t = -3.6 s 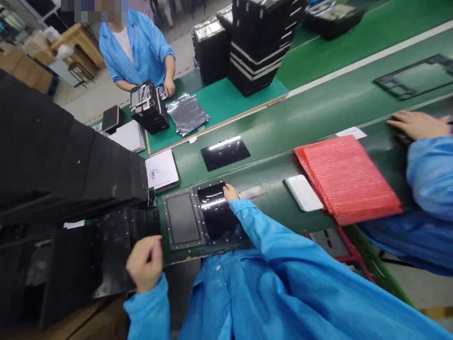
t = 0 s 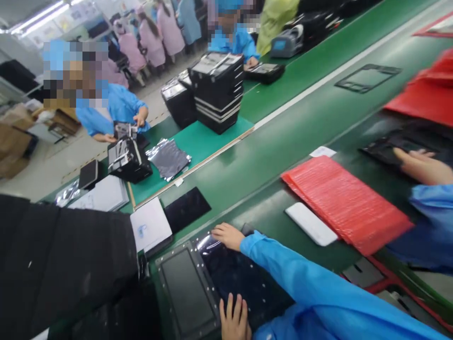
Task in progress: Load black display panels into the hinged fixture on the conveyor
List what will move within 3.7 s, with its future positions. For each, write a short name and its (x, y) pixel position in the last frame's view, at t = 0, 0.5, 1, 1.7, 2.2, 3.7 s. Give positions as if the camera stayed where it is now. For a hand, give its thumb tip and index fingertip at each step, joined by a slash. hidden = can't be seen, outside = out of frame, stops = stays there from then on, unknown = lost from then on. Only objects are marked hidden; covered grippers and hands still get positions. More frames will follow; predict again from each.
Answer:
black hinged fixture: (212, 283) (205, 280) (215, 298) (225, 270) (225, 270) hidden
black hinged fixture: outside outside outside outside (159, 330) (221, 267)
left hand: (245, 317)/(246, 300) (174, 300)/(166, 289) (189, 332)/(180, 301) outside outside (261, 285)/(231, 258)
right hand: (218, 238)/(210, 239) (249, 302)/(230, 290) (231, 312)/(225, 298) (245, 266)/(242, 262) (169, 326)/(170, 295) (258, 263)/(246, 252)

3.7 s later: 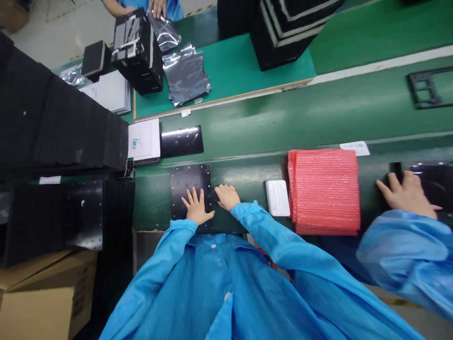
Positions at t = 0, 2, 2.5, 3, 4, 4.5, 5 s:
black hinged fixture: (191, 193) (173, 195) stops
black display panel: (181, 142) (191, 130) (204, 201) (194, 192) (190, 195) (190, 195) (193, 198)
left hand: (212, 212)/(201, 190) outside unknown
right hand: (219, 201)/(215, 191) (206, 124)/(205, 123) (221, 181)/(218, 181) (203, 174)/(201, 171) (209, 214)/(214, 204) (204, 211)/(211, 194) (202, 168)/(205, 163)

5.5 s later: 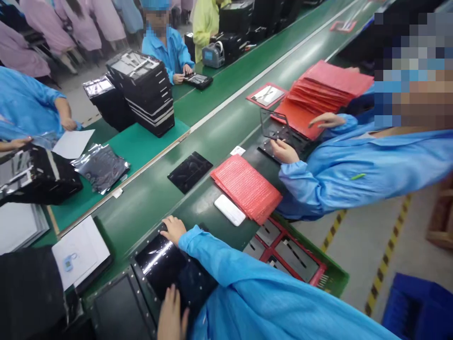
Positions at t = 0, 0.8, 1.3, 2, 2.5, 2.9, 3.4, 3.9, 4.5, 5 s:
black hinged fixture: (145, 288) (145, 288) (154, 289) (166, 277) (173, 275) (172, 280) (161, 276) hidden hidden hidden
black hinged fixture: outside outside outside outside outside outside outside (163, 293) (165, 271) (164, 287)
black display panel: (168, 269) (160, 283) (160, 283) hidden hidden hidden hidden hidden hidden hidden
left hand: (175, 298)/(173, 285) (142, 311)/(145, 300) (121, 323)/(107, 325) (185, 325)/(177, 305) (176, 331)/(164, 317) (172, 339)/(170, 322) outside unknown
right hand: (160, 234)/(160, 223) (162, 263)/(155, 255) (197, 313)/(184, 302) (175, 265)/(175, 266) (172, 230)/(163, 227) (169, 230)/(165, 234) outside (162, 282)/(159, 264) (195, 252)/(190, 241) (197, 255)/(185, 244)

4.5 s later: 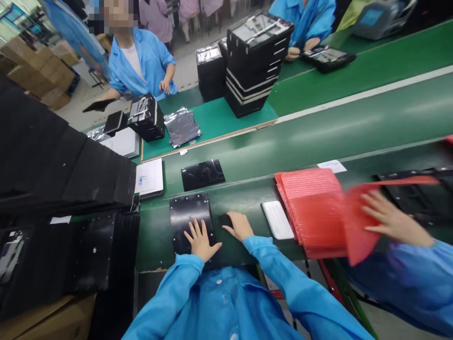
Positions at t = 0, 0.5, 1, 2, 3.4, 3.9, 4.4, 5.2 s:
black hinged fixture: (192, 222) (188, 230) (186, 235) (186, 230) stops
black display panel: (203, 175) (203, 175) (203, 175) (203, 175) hidden (192, 227) stops
black display panel: hidden hidden (204, 223) (167, 227) hidden outside stops
left hand: (217, 243)/(202, 221) (202, 249)/(192, 221) (157, 243)/(155, 223) (120, 265)/(129, 260) unknown
right hand: (222, 225)/(221, 215) (224, 228)/(217, 214) (206, 215)/(204, 217) (204, 177)/(200, 180) unknown

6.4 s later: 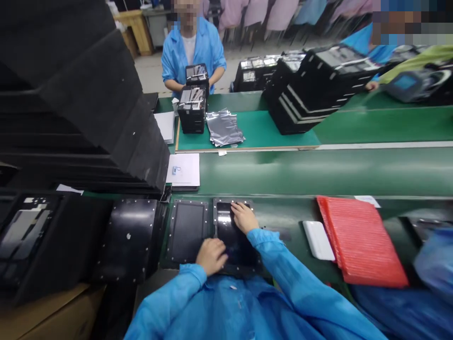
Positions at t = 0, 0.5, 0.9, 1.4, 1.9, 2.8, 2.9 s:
black hinged fixture: (212, 234) (213, 234) (225, 235) (245, 238) (248, 235) (230, 236) (230, 236)
black hinged fixture with white dot: (128, 238) (128, 238) (128, 238) (128, 238) (128, 238) (208, 241) (220, 241)
left hand: (222, 254)/(224, 246) (187, 231)/(179, 225) (216, 258)/(213, 244) (228, 282)/(214, 251) (217, 266)/(214, 260) unknown
right hand: (235, 215)/(227, 210) (246, 279)/(231, 263) (226, 244)/(226, 247) (256, 241)/(257, 252) (240, 202)/(242, 200) unknown

